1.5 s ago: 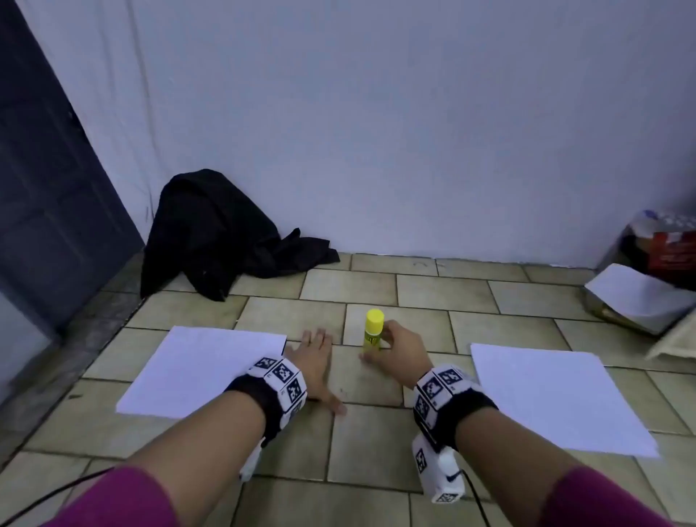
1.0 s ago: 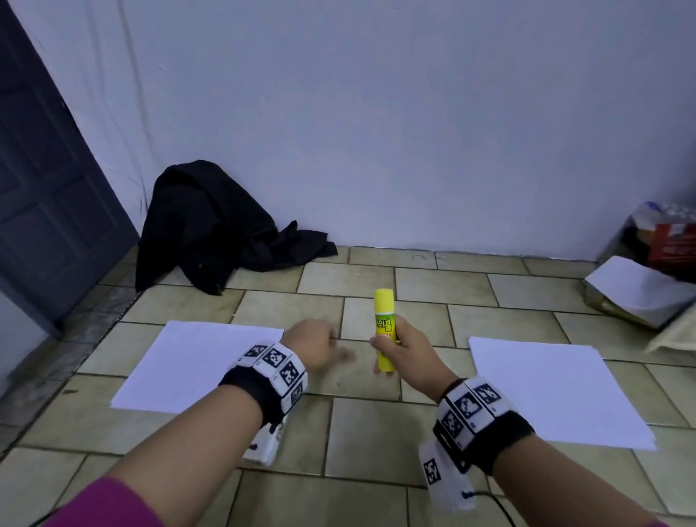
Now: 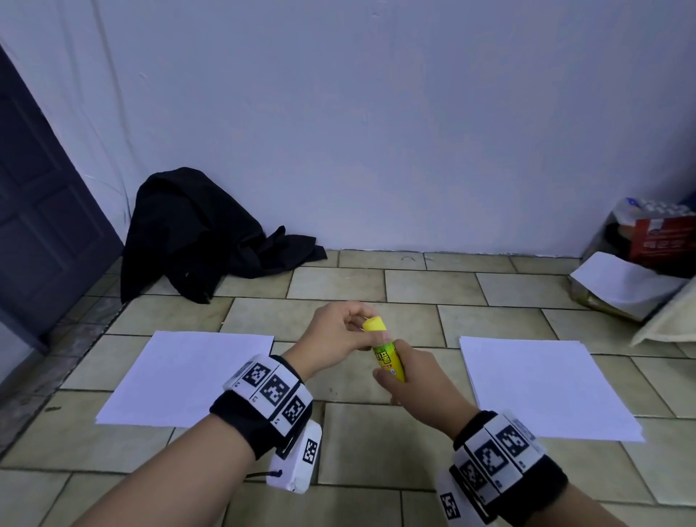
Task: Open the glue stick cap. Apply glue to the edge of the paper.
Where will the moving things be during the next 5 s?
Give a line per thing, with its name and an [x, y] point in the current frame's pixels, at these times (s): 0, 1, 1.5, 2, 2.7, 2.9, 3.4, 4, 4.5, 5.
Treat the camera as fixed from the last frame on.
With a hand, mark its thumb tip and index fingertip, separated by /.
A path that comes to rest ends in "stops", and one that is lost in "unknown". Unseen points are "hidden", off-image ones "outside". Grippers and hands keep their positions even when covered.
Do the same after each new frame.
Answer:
yellow glue stick: [389, 361] [410, 353] [384, 334] [379, 331] [380, 333] [378, 334] [379, 331] [367, 351] [371, 343] [374, 349]
yellow glue stick cap: [375, 327] [312, 294] stops
left hand: [389, 336]/[383, 321] [312, 267]/[311, 255] [376, 328]/[377, 326] [364, 327]/[368, 320] [368, 315]/[378, 323] [372, 319]/[377, 320] [375, 310]/[379, 312] [380, 326]/[378, 338] [391, 326]/[379, 325] [402, 328]/[382, 337]
right hand: [373, 367]/[387, 366] [396, 363]/[413, 365] [378, 362]/[391, 315] [389, 361]/[396, 337] [392, 359]/[385, 372] [389, 371]/[388, 382] [379, 363]/[375, 366] [351, 382]/[376, 398] [360, 379]/[380, 389] [369, 418]/[394, 409]

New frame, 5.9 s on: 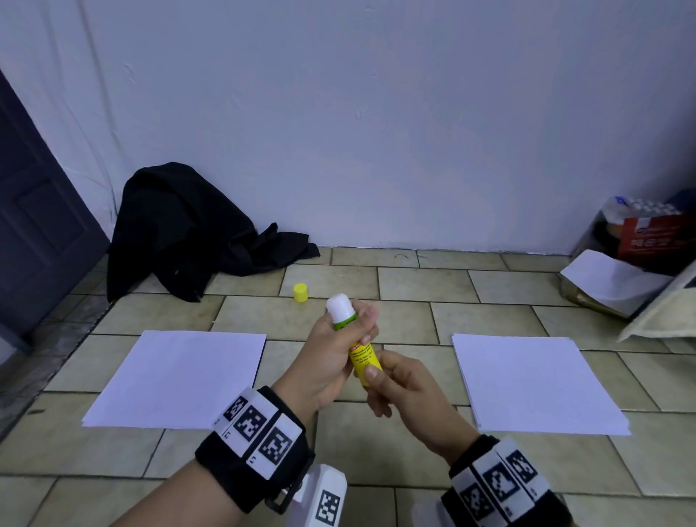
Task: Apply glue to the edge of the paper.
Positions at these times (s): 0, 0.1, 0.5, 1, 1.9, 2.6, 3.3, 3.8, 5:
yellow glue stick: [357, 341] [357, 340] [357, 334] [360, 335] [391, 355] [485, 352] [483, 350] [487, 342] [429, 342]
white paper sheet: [177, 377] [177, 377] [177, 377] [177, 377] [177, 377] [180, 379] [319, 375] [365, 396] [377, 395]
left hand: [381, 302]/[364, 323] [375, 304]/[365, 322] [378, 319]/[361, 322] [370, 320]/[365, 320] [400, 353]/[381, 326] [242, 407]/[215, 349] [352, 378]/[356, 354] [386, 409]/[395, 379] [398, 422]/[403, 354]
right hand: [363, 367]/[362, 381] [375, 352]/[358, 380] [358, 362]/[360, 375] [374, 359]/[366, 372] [385, 373]/[384, 376] [473, 381]/[482, 377] [468, 372]/[479, 376] [474, 354]/[490, 345] [419, 348]/[422, 333]

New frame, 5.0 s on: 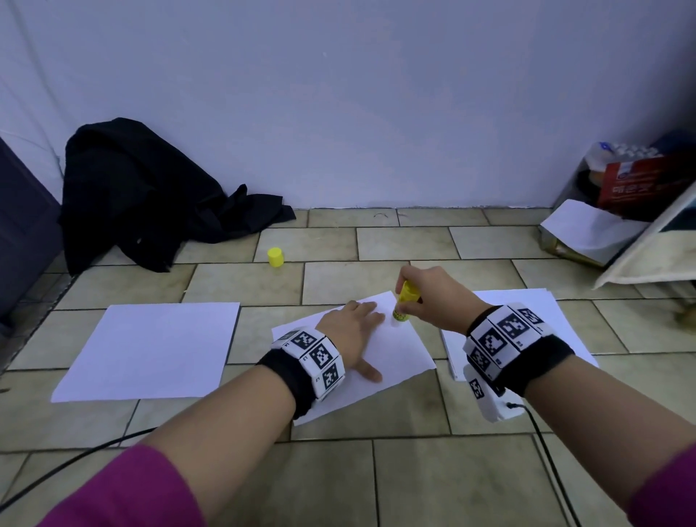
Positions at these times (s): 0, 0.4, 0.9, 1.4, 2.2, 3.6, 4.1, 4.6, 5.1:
yellow glue stick: [407, 299] [433, 338] [441, 288] [374, 276] [375, 315] [375, 282] [397, 312] [437, 299] [386, 285]
white paper sheet: [353, 354] [356, 356] [332, 371] [339, 359] [342, 358] [334, 358] [336, 358] [335, 372] [363, 369]
left hand: [378, 378]/[383, 313] [379, 376]/[376, 317] [355, 353]/[368, 310] [349, 364]/[337, 301] [345, 369]/[328, 302] [346, 350]/[359, 318] [345, 351]/[357, 317] [339, 356]/[332, 321] [342, 372]/[333, 329]
right hand: [396, 306]/[400, 290] [423, 349]/[425, 332] [431, 290]/[443, 276] [371, 272]/[378, 262] [373, 320]/[368, 306] [372, 283]/[369, 272] [396, 314]/[389, 302] [430, 297]/[429, 289] [382, 281]/[384, 272]

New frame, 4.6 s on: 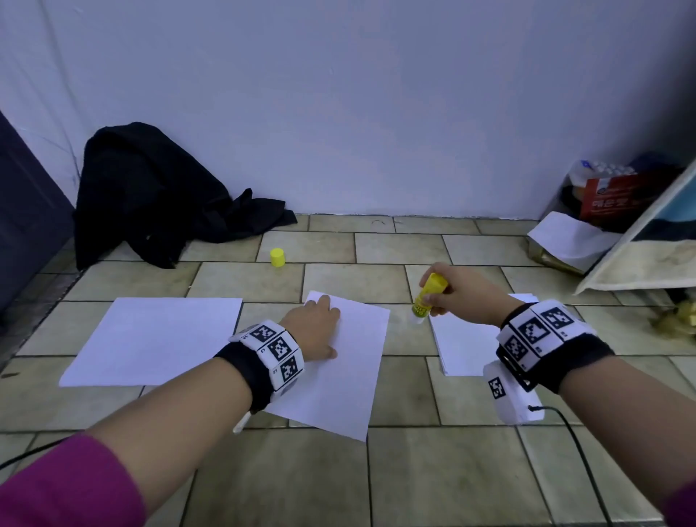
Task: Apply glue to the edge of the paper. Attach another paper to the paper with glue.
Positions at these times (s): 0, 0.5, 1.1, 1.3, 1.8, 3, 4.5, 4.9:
yellow glue stick: [428, 297] [381, 283] [365, 295] [394, 319] [434, 331] [297, 262] [289, 255] [289, 255]
white paper sheet: [332, 364] [358, 362] [356, 362] [359, 363] [352, 365] [303, 334] stops
white paper sheet: [478, 338] [478, 338] [478, 338] [478, 338] [478, 338] [478, 338] [497, 335] [431, 293]
left hand: [336, 351]/[330, 318] [338, 365]/[330, 326] [339, 363]/[328, 323] [339, 364]/[327, 326] [309, 344]/[330, 320] [310, 367]/[299, 318] [299, 398]/[297, 319] [300, 397]/[299, 319]
right hand: [423, 295]/[422, 288] [378, 280]/[380, 272] [363, 298]/[361, 286] [393, 322]/[386, 309] [433, 335]/[427, 326] [297, 269]/[297, 255] [456, 358]/[482, 321] [440, 306]/[450, 299]

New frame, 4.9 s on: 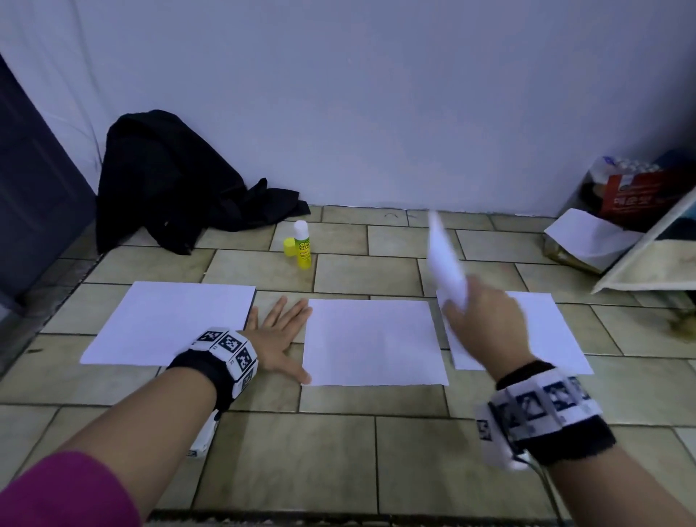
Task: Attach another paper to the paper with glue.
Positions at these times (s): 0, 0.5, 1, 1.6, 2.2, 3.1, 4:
white paper sheet: [451, 277] [373, 334] stops
right hand: [453, 299]/[463, 293] [336, 337]/[353, 338] [341, 338]/[356, 340] [336, 341]/[357, 339] [334, 340]/[356, 338] [330, 343]/[358, 316] [327, 348]/[347, 335]

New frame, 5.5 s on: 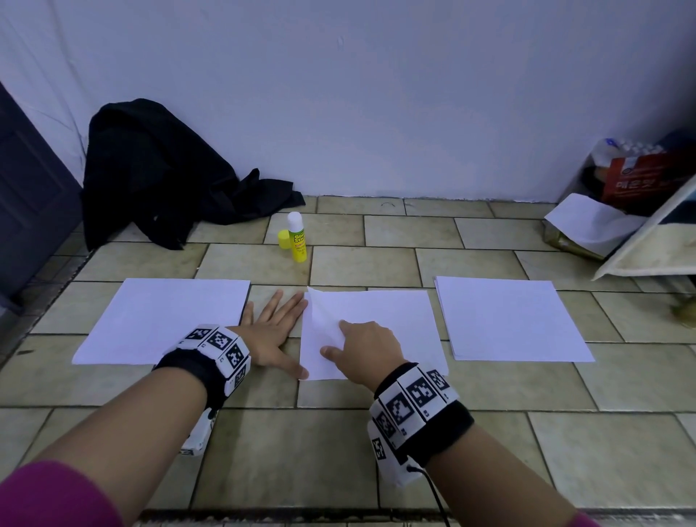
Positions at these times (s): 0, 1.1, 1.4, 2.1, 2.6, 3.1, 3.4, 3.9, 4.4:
white paper sheet: [373, 332] [374, 332] [372, 334] [371, 334] [373, 334] [367, 335] [368, 335] [349, 368] [348, 360]
left hand: [307, 382]/[306, 300] [308, 381]/[301, 298] [308, 379]/[296, 296] [295, 364]/[296, 298] [321, 371]/[312, 298] [316, 370]/[309, 298] [314, 374]/[309, 297] [338, 362]/[323, 342] [319, 364]/[295, 300]
right hand: [324, 344]/[345, 330] [323, 349]/[343, 308] [318, 354]/[341, 332] [343, 354]/[345, 338] [342, 356]/[343, 329] [360, 349]/[371, 288] [387, 342]/[406, 290] [368, 334]/[373, 317] [298, 361]/[304, 301]

